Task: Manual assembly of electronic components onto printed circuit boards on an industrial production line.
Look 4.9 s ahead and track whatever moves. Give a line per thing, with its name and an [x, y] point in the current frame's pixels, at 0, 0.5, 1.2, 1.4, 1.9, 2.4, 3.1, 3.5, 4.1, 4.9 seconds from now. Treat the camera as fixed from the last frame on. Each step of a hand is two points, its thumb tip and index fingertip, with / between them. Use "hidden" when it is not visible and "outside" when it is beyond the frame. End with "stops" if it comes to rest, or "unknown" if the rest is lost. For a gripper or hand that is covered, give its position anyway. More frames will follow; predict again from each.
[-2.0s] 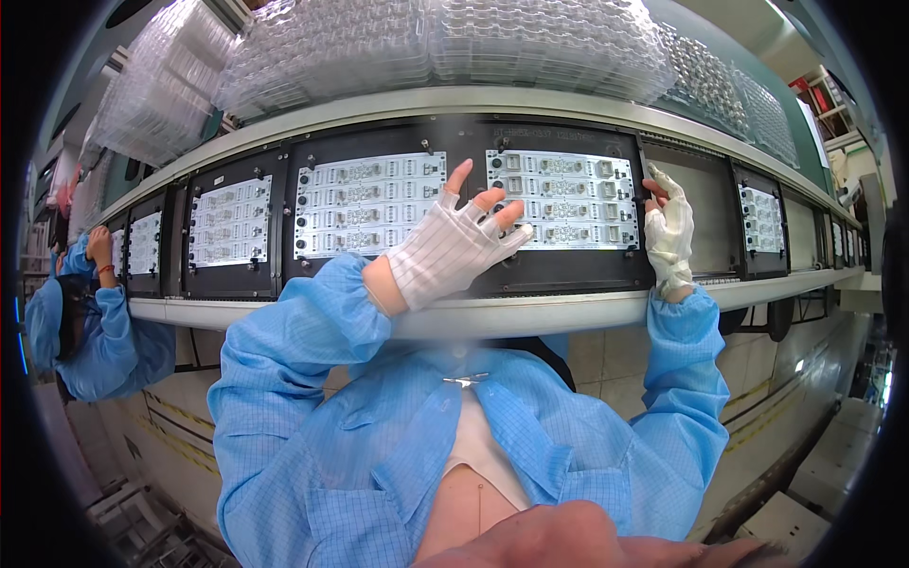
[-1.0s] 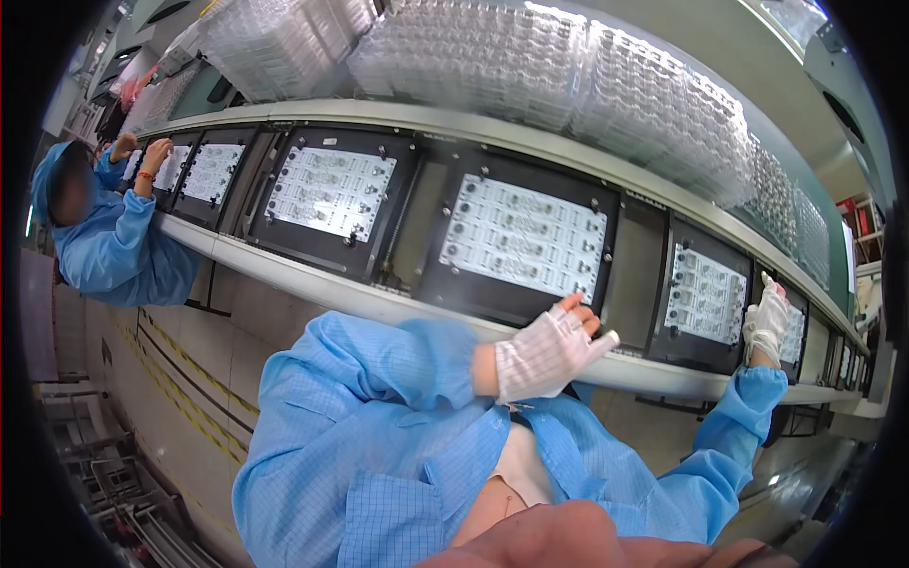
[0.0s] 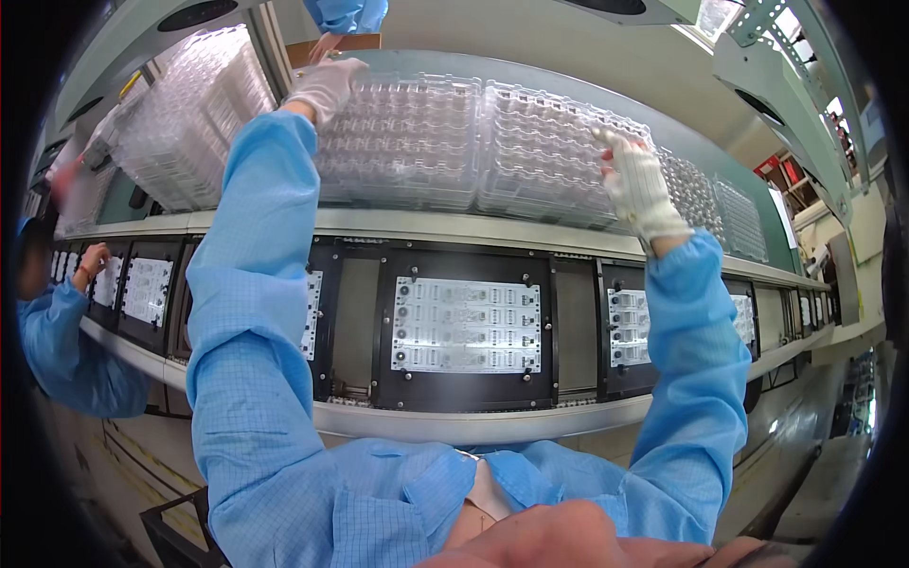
small white connector: hidden hidden hidden [525, 264] [525, 271] [514, 275] [510, 290] [510, 290] [513, 292] [518, 296]
left hand: [345, 79]/[362, 64] [376, 193]/[410, 164] [409, 280]/[437, 267] [411, 283]/[437, 269] [410, 286]/[433, 274] [408, 290]/[436, 270] [403, 297]/[426, 273] [400, 303]/[422, 284] [370, 93]/[381, 76] [360, 103]/[385, 77]
right hand: [608, 168]/[596, 135] [581, 112]/[563, 84] [535, 245]/[513, 206] [529, 265]/[514, 228] [518, 277]/[510, 246] [511, 286]/[496, 251] [528, 293]/[500, 257] [539, 290]/[502, 254] [546, 292]/[515, 261] [580, 114]/[580, 104]

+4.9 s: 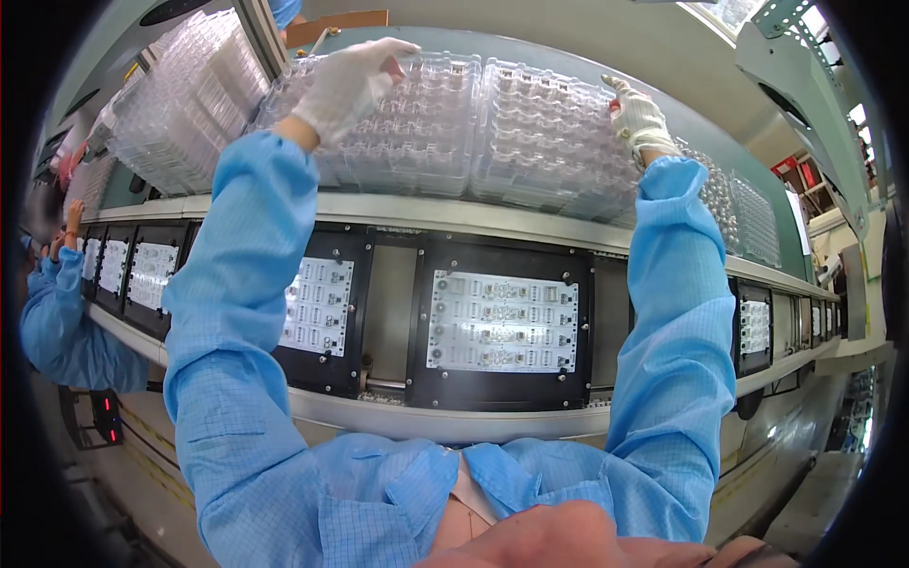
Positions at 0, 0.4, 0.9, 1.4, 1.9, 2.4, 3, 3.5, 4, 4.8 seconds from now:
small white connector: hidden hidden hidden [573, 240] [574, 251] [549, 266] [539, 269] [546, 297] [550, 301] [535, 302]
left hand: [388, 74]/[417, 48] [448, 284]/[474, 264] [461, 294]/[476, 284] [475, 279]/[497, 259] [491, 275]/[511, 258] [444, 292]/[473, 261] [434, 294]/[464, 275] [448, 296]/[464, 278] [421, 297]/[438, 278] [402, 377]/[412, 373]
right hand: [616, 101]/[615, 90] [621, 96]/[614, 70] [586, 227]/[577, 184] [582, 240]/[579, 198] [588, 256]/[582, 217] [556, 268]/[555, 235] [543, 276]/[537, 239] [559, 303]/[541, 256] [571, 306]/[542, 270] [564, 294]/[544, 268]

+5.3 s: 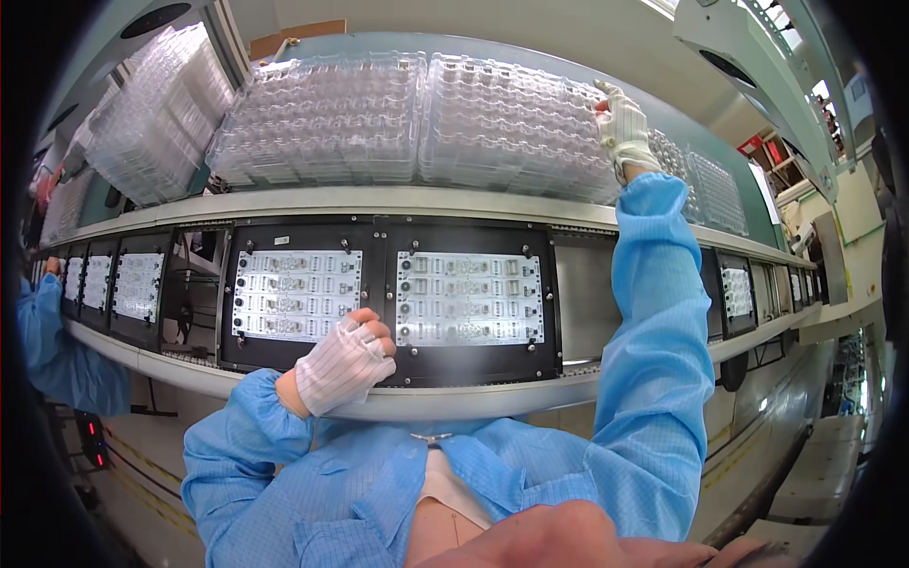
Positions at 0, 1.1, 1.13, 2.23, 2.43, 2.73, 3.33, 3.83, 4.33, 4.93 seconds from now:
small white connector: hidden [594, 237] [593, 241] [545, 259] [540, 262] [530, 277] [523, 299] hidden hidden [520, 319]
left hand: [378, 373]/[378, 369] [275, 70]/[289, 56] [273, 68]/[285, 55] [416, 304]/[440, 282] [413, 308]/[439, 285] [419, 309]/[443, 293] [398, 285]/[413, 262] [404, 294]/[426, 269] [357, 61]/[370, 48] [346, 67]/[368, 44]
right hand: [600, 110]/[595, 84] [608, 238]/[589, 200] [605, 246]/[589, 208] [550, 266]/[551, 225] [546, 273]/[546, 228] [542, 286]/[534, 238] [542, 304]/[510, 274] [556, 308]/[522, 281] [565, 285]/[538, 256] [593, 93]/[593, 77]

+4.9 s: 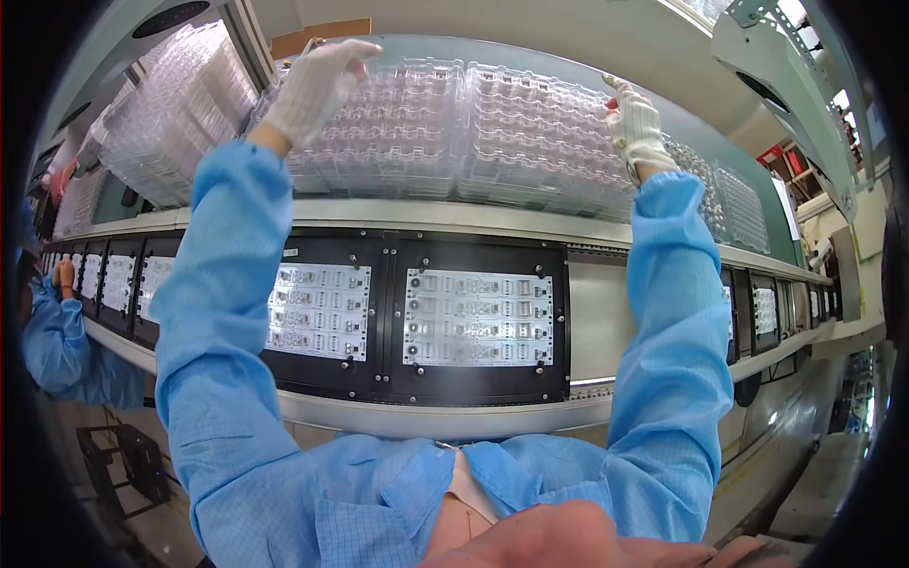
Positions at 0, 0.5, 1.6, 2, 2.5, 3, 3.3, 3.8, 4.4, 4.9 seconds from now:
small white connector: hidden hidden [518, 300] [519, 316] [536, 328] [547, 332] hidden hidden hidden hidden
left hand: [353, 74]/[374, 51] [421, 320]/[443, 298] [407, 341]/[438, 317] [416, 337]/[446, 320] [416, 310]/[430, 287] [423, 321]/[438, 302] [425, 324]/[440, 305] [459, 288]/[481, 263] [468, 303]/[486, 286] [454, 325]/[489, 307]
right hand: [608, 100]/[608, 83] [630, 78]/[616, 53] [533, 311]/[523, 279] [534, 325]/[521, 290] [554, 334]/[522, 296] [568, 338]/[531, 305] [566, 342]/[529, 314] [574, 303]/[549, 274] [548, 299]/[528, 277] [556, 325]/[532, 300]

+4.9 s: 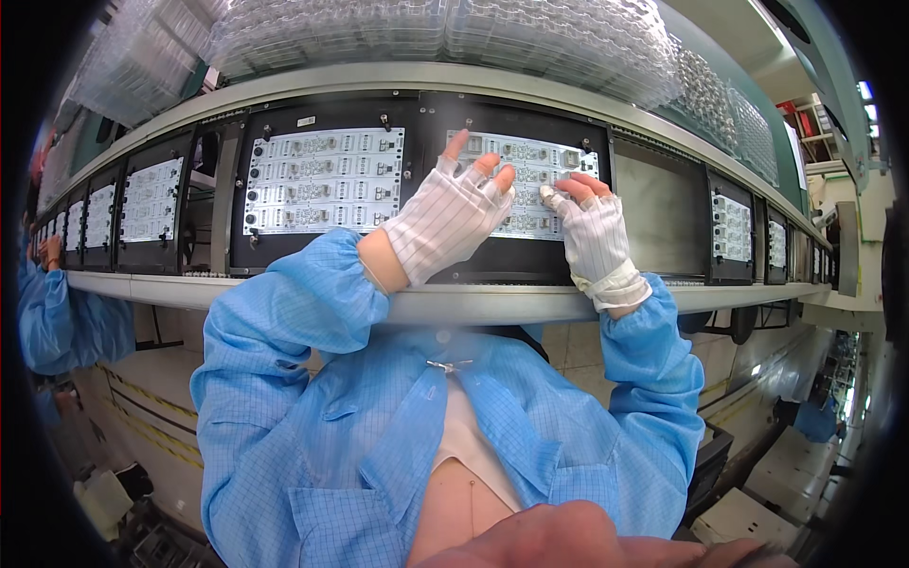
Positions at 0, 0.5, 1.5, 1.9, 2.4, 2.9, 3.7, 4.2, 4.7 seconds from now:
left hand: [467, 210]/[505, 192] [475, 240]/[500, 226] [442, 192]/[478, 179] [436, 189]/[473, 180] [404, 151]/[440, 125] [388, 141]/[424, 111] [447, 187]/[442, 163] [447, 185]/[443, 173] [444, 177]/[466, 166]
right hand: [571, 217]/[549, 188] [576, 247]/[548, 219] [576, 126]/[534, 92] [581, 149]/[548, 107] [507, 140]/[469, 101] [470, 113]/[440, 81] [531, 68]/[497, 18] [617, 199]/[630, 163] [604, 192]/[621, 167]

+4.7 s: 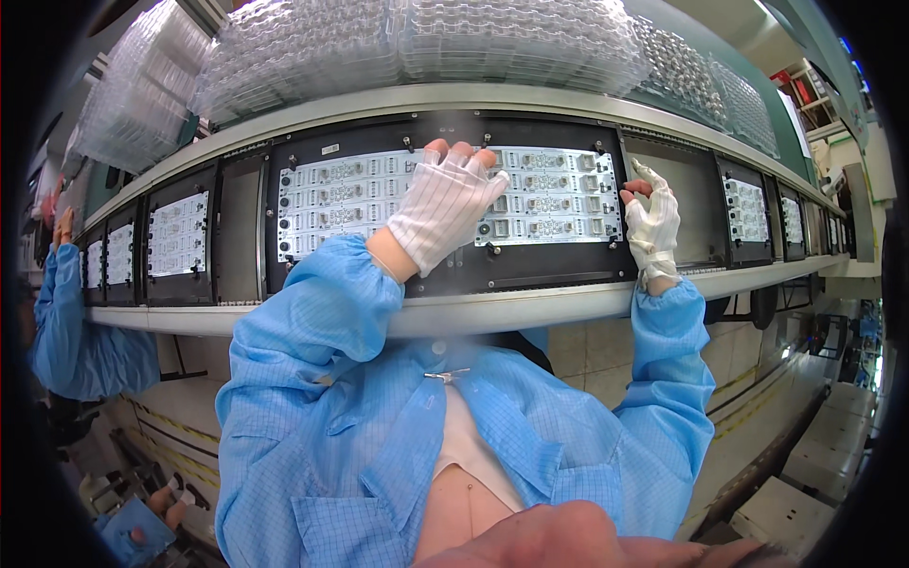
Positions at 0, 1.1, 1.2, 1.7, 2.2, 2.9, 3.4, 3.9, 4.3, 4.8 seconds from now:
black carrier with white circuit boards: [550, 196] [614, 196] [634, 195] [685, 207] stops
labeled black carrier with white circuit boards: [358, 204] [388, 201] [397, 200] [460, 217] stops
small white connector: hidden hidden hidden hidden hidden hidden [552, 103] [540, 142] [526, 154] [535, 161]
left hand: [474, 194]/[494, 181] [276, 229]/[277, 202] [287, 231]/[288, 200] [272, 25]/[281, 3] outside [421, 175]/[445, 145] [405, 173]/[430, 151] [400, 177]/[425, 157] [397, 181]/[425, 149] [404, 187]/[437, 170]
right hand: [627, 194]/[640, 167] [694, 210]/[699, 169] [705, 212]/[709, 174] [682, 168]/[682, 119] [592, 27]/outside outside [571, 118]/[546, 71] [557, 155]/[547, 118] [538, 169]/[526, 130] [553, 175]/[534, 122]

